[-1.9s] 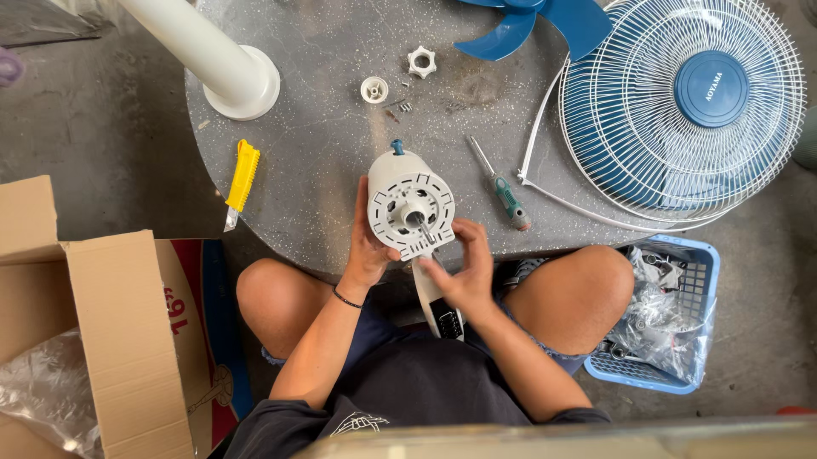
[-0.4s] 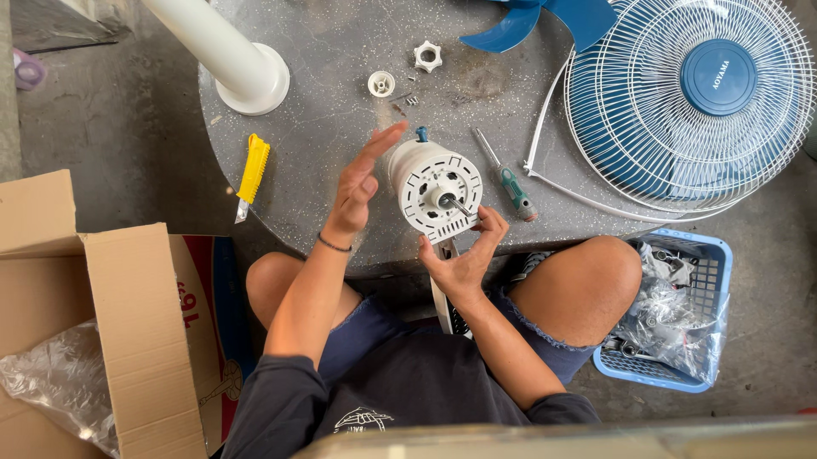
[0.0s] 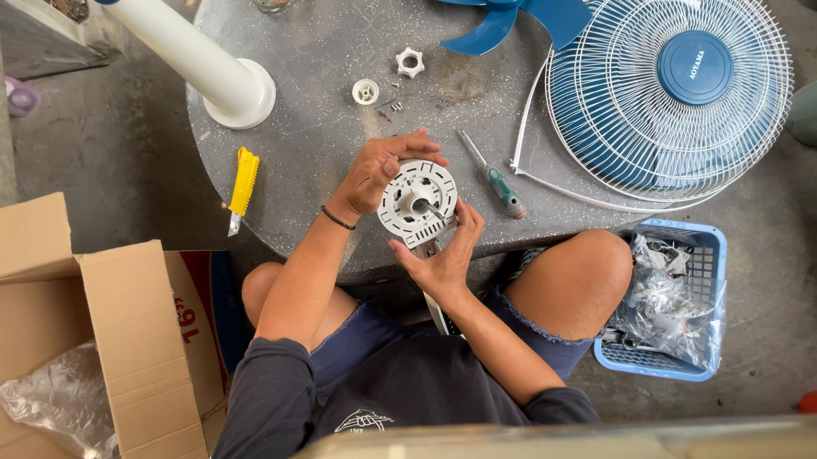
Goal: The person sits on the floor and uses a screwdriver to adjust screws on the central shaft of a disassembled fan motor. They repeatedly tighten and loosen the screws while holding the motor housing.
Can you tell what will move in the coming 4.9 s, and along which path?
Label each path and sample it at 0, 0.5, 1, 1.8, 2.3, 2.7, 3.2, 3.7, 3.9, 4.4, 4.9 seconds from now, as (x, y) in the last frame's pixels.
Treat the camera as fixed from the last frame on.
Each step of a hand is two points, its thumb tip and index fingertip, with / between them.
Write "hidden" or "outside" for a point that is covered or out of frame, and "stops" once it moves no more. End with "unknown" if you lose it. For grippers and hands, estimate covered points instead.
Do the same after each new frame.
white fan motor housing with control-panel neck: (420, 214) (415, 204) (415, 212) (414, 211) (402, 210) (370, 206) (357, 213) (365, 232) (368, 228) (385, 215) (419, 188)
left hand: (396, 167)/(436, 149) (350, 153)/(380, 119) (395, 221)/(361, 159) (385, 206)/(375, 155) (375, 205)/(354, 161) (334, 200)/(314, 166) (342, 246)/(316, 217) (362, 241)/(356, 213) (371, 248)/(336, 211) (392, 235)/(345, 193) (404, 240)/(360, 184)
right hand: (396, 242)/(459, 200) (460, 167)/(431, 152) (455, 182)/(409, 146) (447, 173)/(416, 147) (423, 259)/(426, 225) (382, 262)/(398, 224) (374, 266)/(386, 226) (389, 278)/(398, 239) (391, 279)/(401, 241) (395, 215)/(387, 157) (442, 158)/(433, 113)

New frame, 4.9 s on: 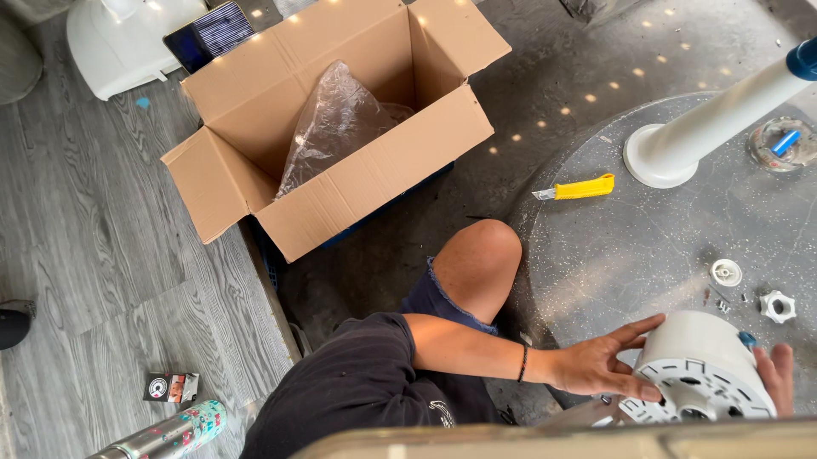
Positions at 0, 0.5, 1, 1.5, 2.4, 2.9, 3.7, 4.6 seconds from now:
white fan motor housing with control-panel neck: (696, 386) (725, 392) (670, 405) (669, 399) (658, 400) (658, 396) (657, 392) (601, 338)
left hand: (651, 398)/(658, 316) (686, 391)/(700, 322) (643, 380)/(658, 332) (638, 370)/(649, 336) (616, 414)/(636, 403) (615, 422)/(631, 391) (622, 413)/(637, 393) (593, 359)/(599, 360)
right hand: (748, 404)/(786, 374) (762, 457)/(795, 421) (738, 444)/(745, 388) (729, 432)/(744, 386) (720, 431)/(742, 400) (728, 427)/(744, 396) (717, 417)/(741, 391) outside

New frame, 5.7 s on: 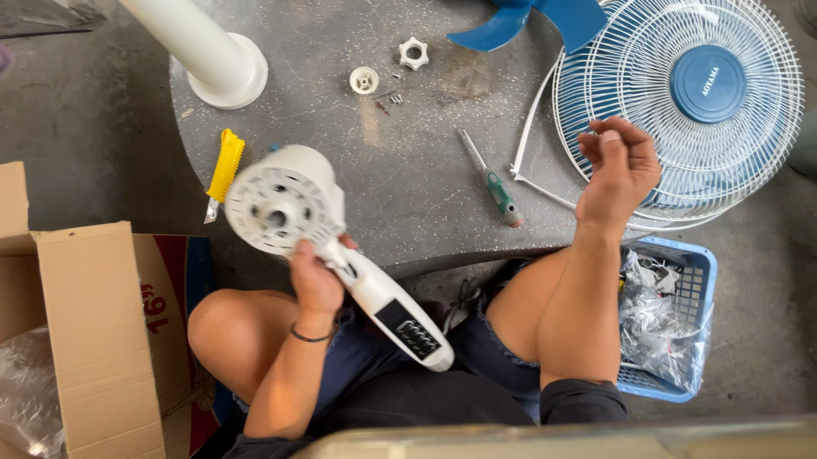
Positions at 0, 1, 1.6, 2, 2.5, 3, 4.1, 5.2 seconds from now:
white fan motor housing with control-panel neck: (300, 219) (304, 174) (314, 176) (327, 177) (373, 197) (380, 205) (389, 211) (383, 211)
small metal screw: hidden hidden (398, 106) (409, 113) (441, 180) (411, 198) (419, 200) (447, 180)
left hand: (300, 241)/(331, 228) (298, 202)/(330, 201) (315, 196)/(322, 178) (328, 202)/(322, 173) (367, 230)/(341, 171) (380, 241)/(387, 205) (373, 244)/(343, 169) (367, 240)/(343, 167)
right hand: (611, 133)/(612, 123) (458, 146)/(454, 133) (407, 114)/(399, 102) (410, 116)/(415, 110) (439, 191)/(437, 159) (414, 203)/(421, 165) (420, 205)/(425, 169) (460, 178)/(450, 155)

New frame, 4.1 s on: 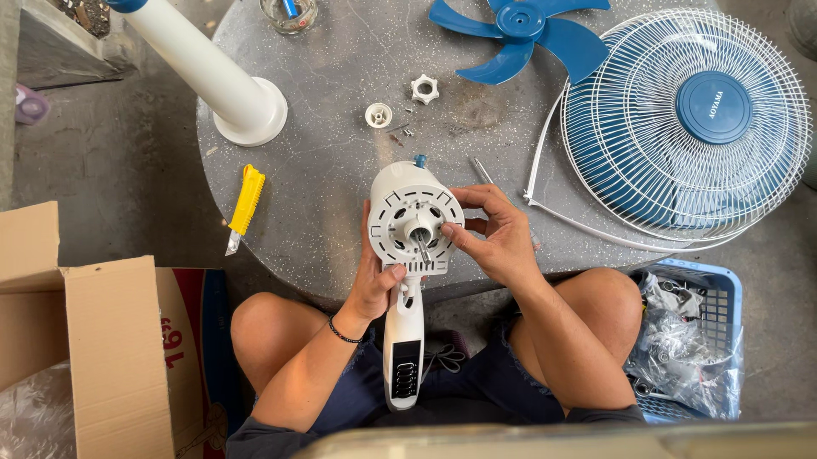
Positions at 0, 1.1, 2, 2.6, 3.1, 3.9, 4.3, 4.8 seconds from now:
small metal screw: (443, 226) (469, 207) (405, 203) stops
left hand: (401, 269)/(368, 200) (396, 264)/(369, 198) (395, 257)/(362, 207) (394, 248)/(360, 204) (393, 253)/(362, 204) stops
right hand: (443, 230)/(447, 197) (481, 205)/(470, 183) (423, 212)/(413, 201) (428, 214)/(408, 198) (420, 211)/(411, 199) (411, 216)/(405, 202) (409, 215)/(405, 201) (417, 211)/(412, 201)

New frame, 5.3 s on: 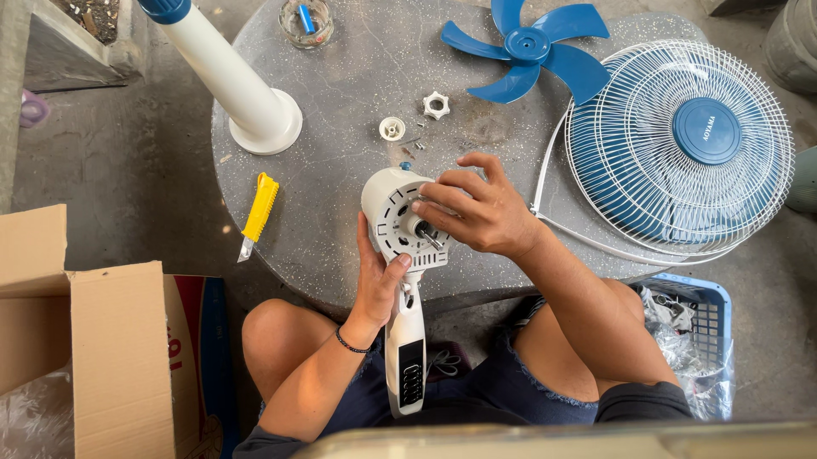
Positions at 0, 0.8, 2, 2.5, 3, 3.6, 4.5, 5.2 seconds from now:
white fan motor housing with control-panel neck: (405, 237) (406, 238) (405, 239) (403, 235) (402, 235) (393, 215) (383, 209) (389, 212)
small metal screw: (412, 205) (413, 209) (414, 209) (411, 205) (412, 203) (388, 171) (382, 172) (388, 170)
left hand: (404, 258)/(365, 213) (405, 263)/(366, 213) (411, 262)/(364, 213) (407, 258)/(361, 215) (405, 255)/(362, 213) (389, 229)/(363, 199) (385, 231)/(358, 187) (390, 232)/(358, 197)
right hand: (429, 212)/(414, 205) (427, 225)/(419, 211) (428, 221)/(423, 212) (422, 219)/(420, 209) (419, 213)/(422, 205) (395, 173)/(396, 165) stops

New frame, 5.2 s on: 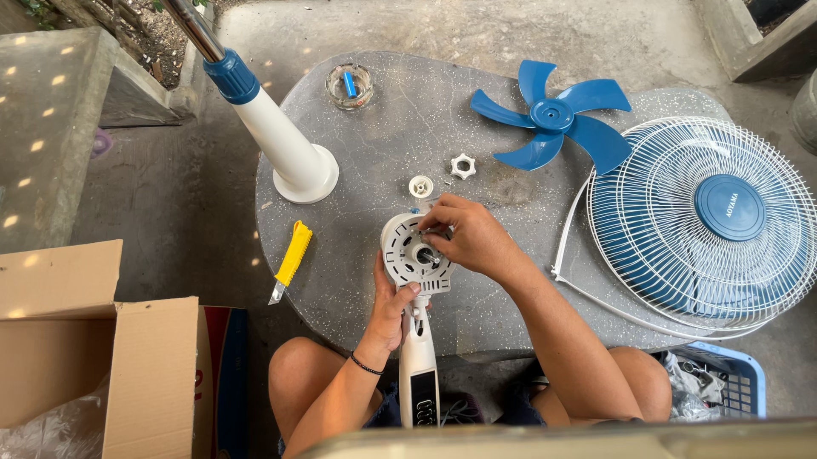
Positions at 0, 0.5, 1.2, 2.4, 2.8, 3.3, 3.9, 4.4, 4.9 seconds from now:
white fan motor housing with control-panel neck: (415, 265) (408, 261) (419, 251) (425, 296) (432, 305) (428, 296) (415, 280) (400, 319) (404, 331)
left hand: (415, 287)/(385, 247) (401, 277)/(394, 249) (422, 277)/(404, 249) (405, 343)/(394, 260) (413, 350)/(398, 268) (412, 342)/(399, 258) (376, 328)/(357, 232) (430, 383)/(439, 334) (442, 360)/(443, 347)
right hand: (422, 240)/(421, 229) (442, 283)/(426, 209) (443, 373)/(459, 306) (534, 329)/(484, 276) (529, 329)/(489, 285) (508, 325)/(485, 269) (461, 324)/(464, 286) (423, 372)/(438, 336) (479, 346)/(480, 324)

